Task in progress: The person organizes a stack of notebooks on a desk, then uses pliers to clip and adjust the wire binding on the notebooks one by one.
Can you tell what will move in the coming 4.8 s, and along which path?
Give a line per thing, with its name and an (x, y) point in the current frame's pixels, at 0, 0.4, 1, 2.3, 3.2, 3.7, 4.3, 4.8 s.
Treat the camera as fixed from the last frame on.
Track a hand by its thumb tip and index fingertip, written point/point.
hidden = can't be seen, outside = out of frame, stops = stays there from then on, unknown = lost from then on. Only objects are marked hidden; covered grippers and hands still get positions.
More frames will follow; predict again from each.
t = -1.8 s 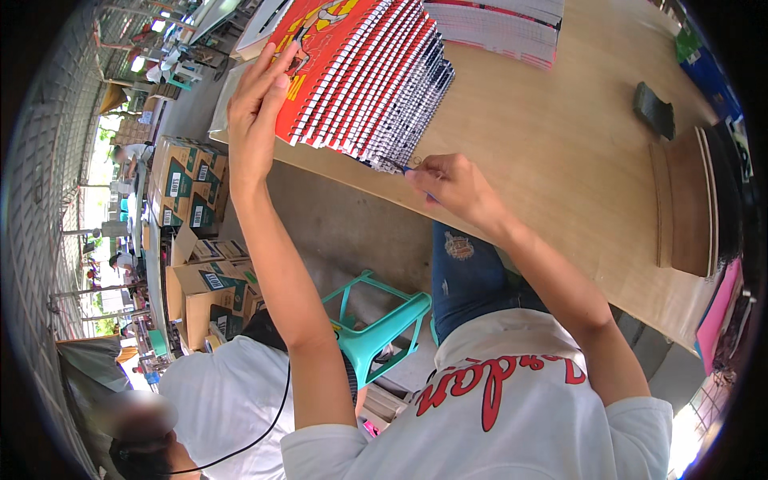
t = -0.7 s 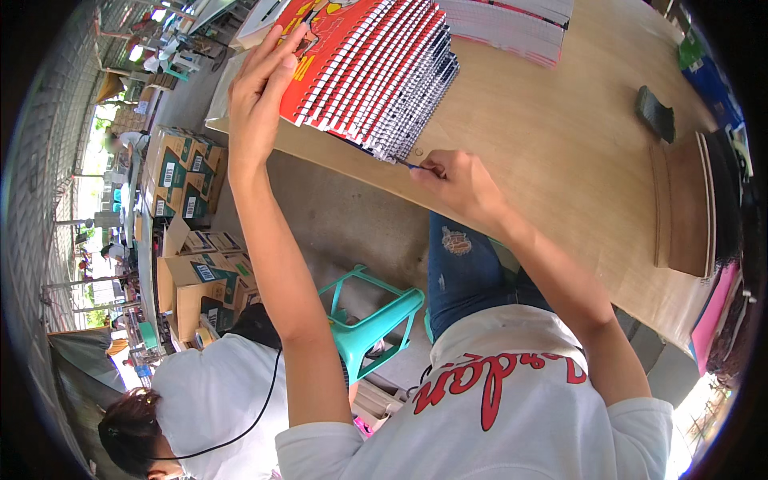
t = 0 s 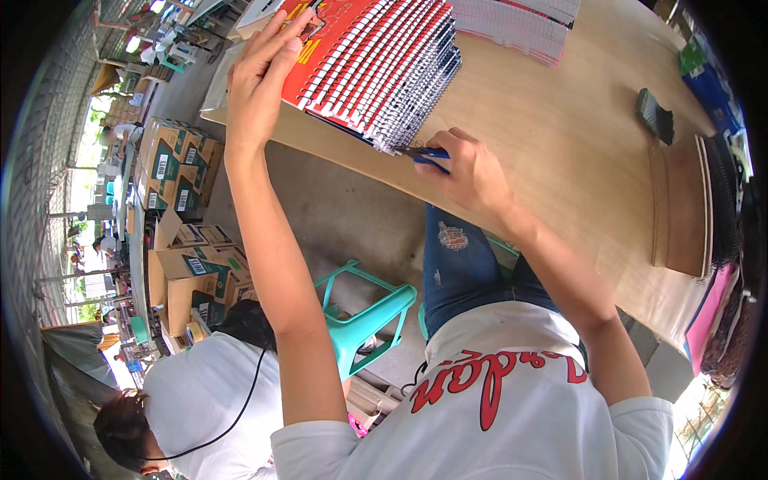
stack of spiral notebooks with red volleyball cover: (370, 50) (370, 50) (370, 50) (370, 50) (358, 62) (416, 70) (405, 57) (366, 38)
blue-handled cutting pliers: (424, 156) (419, 154) (425, 159) (414, 149) (575, 150) stops
left hand: (297, 38)/(305, 13) (297, 38)/(308, 14) (298, 37)/(309, 12) (293, 37)/(299, 13) (340, 124)/(338, 100) (413, 191)/(395, 164) (325, 129)/(361, 118) (325, 133)/(359, 110)
right hand: (424, 168)/(435, 154) (423, 166)/(433, 155) (425, 162)/(440, 155) (422, 155)/(435, 149) (431, 102)/(439, 92) (495, 25)/(473, 37) (502, 76)/(477, 71) (438, 5)/(417, 20)

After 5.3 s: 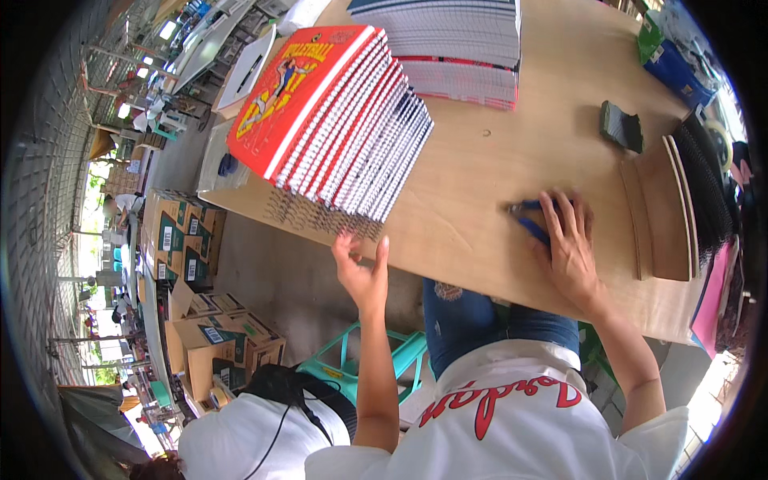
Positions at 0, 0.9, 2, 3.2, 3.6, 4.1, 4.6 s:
blue-handled cutting pliers: (532, 216) (398, 226) (399, 222) (391, 222) (389, 220) stops
bunch of black wire coil clippings: hidden (368, 227) (364, 226) (358, 225) stops
left hand: (382, 241)/(348, 230) (379, 229)/(361, 226) (372, 231)/(359, 228) (364, 227)/(360, 221) (363, 227)/(355, 218) (359, 225)/(355, 221) (354, 224)/(352, 220)
right hand: (537, 232)/(545, 196) (409, 233)/(414, 203) (407, 233)/(419, 209) (398, 230)/(410, 207) (395, 224)/(409, 204) (394, 221)/(406, 202) (392, 221)/(403, 199)

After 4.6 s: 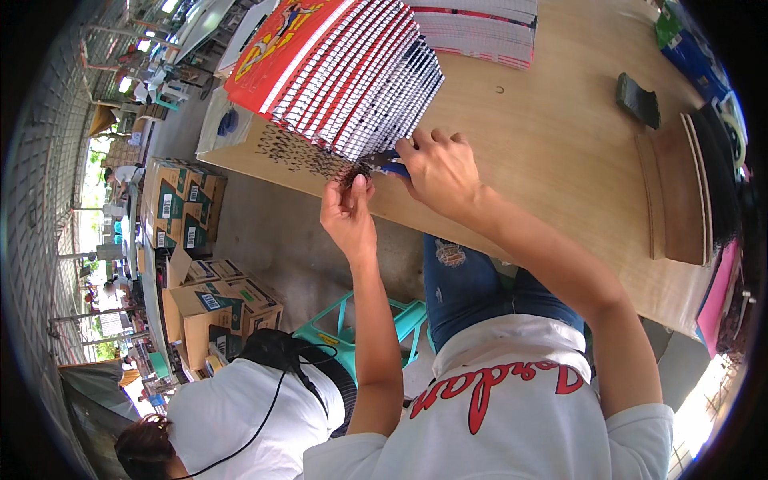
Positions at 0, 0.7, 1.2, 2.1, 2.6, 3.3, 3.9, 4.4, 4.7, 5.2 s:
blue-handled cutting pliers: (391, 162) (391, 161) (388, 155) (376, 154) (373, 152) (369, 152) (370, 144) (365, 141) (360, 138) (354, 136)
bunch of black wire coil clippings: (355, 176) (347, 178) (342, 177) (335, 172) (330, 168) (327, 167) (327, 158) (323, 158) (310, 165) (305, 162)
left hand: (357, 176)/(355, 173) (347, 177)/(339, 170) (339, 177)/(334, 171) (333, 172)/(330, 166) (328, 166)/(326, 162) (322, 165)/(316, 158) (320, 159)/(318, 153) (316, 155)/(313, 150) (306, 162)/(303, 157) (300, 158)/(297, 152)
right hand: (398, 174)/(411, 152) (399, 172)/(410, 151) (395, 168)/(408, 145) (388, 162)/(395, 139) (395, 157)/(393, 135) (387, 158)/(389, 136) (394, 154)/(391, 129) (389, 157)/(388, 129) (386, 146)/(382, 119) (376, 137)/(373, 116)

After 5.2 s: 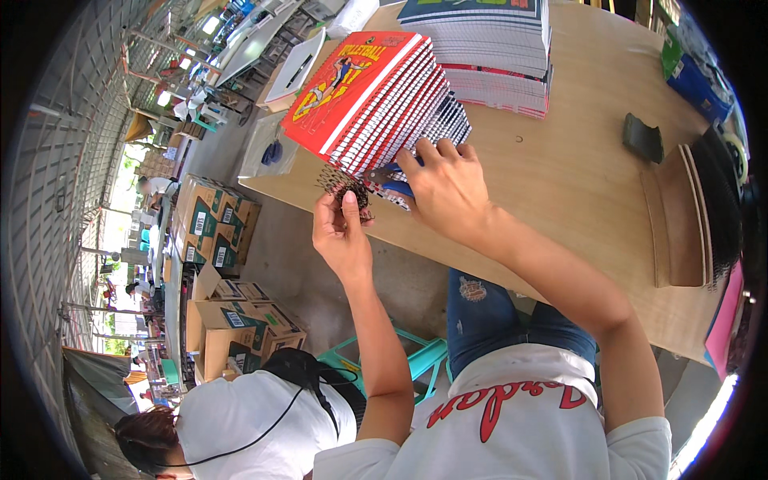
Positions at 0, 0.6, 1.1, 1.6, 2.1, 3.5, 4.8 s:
blue-handled cutting pliers: (395, 178) (385, 171) (380, 171) (381, 165) (382, 156) (542, 150) (392, 176)
bunch of black wire coil clippings: (352, 197) (349, 191) (345, 187) (340, 186) (339, 190) (662, 61) hidden
left hand: (348, 192)/(345, 187) (344, 187)/(336, 177) (338, 184)/(332, 177) (332, 179)/(329, 173) (330, 177)/(329, 172) (662, 33)/(653, 40) (335, 107)/(334, 87)
right hand: (413, 180)/(412, 162) (409, 183)/(409, 167) (399, 177)/(402, 161) (402, 174)/(406, 156) (405, 165)/(406, 144) (524, 149)/(515, 151) (394, 200)/(399, 156)

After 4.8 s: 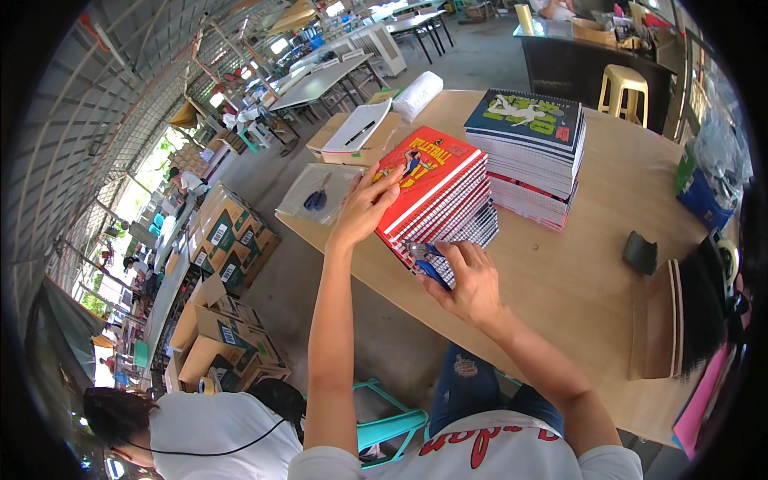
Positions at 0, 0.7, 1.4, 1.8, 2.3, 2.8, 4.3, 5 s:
blue-handled cutting pliers: (430, 260) (429, 264) (430, 281) (428, 274) (429, 277) (436, 280) (439, 286) (445, 298)
right hand: (426, 279)/(439, 246) (424, 278)/(439, 255) (423, 273)/(426, 275) (423, 284)/(435, 272) (426, 282)/(432, 282) (431, 290)/(444, 275) (437, 298)/(452, 279) (436, 293)/(440, 293)

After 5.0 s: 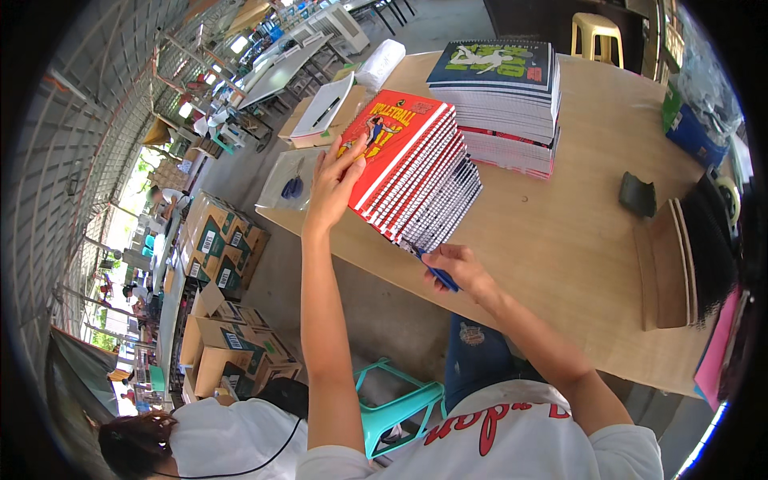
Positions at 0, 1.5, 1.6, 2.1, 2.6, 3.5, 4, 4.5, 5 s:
right hand: (425, 263)/(430, 263) (433, 262)/(438, 273) (434, 268)/(444, 266) (437, 267)/(445, 262) (441, 276)/(450, 260) (440, 279)/(447, 256) (440, 275)/(450, 258) stops

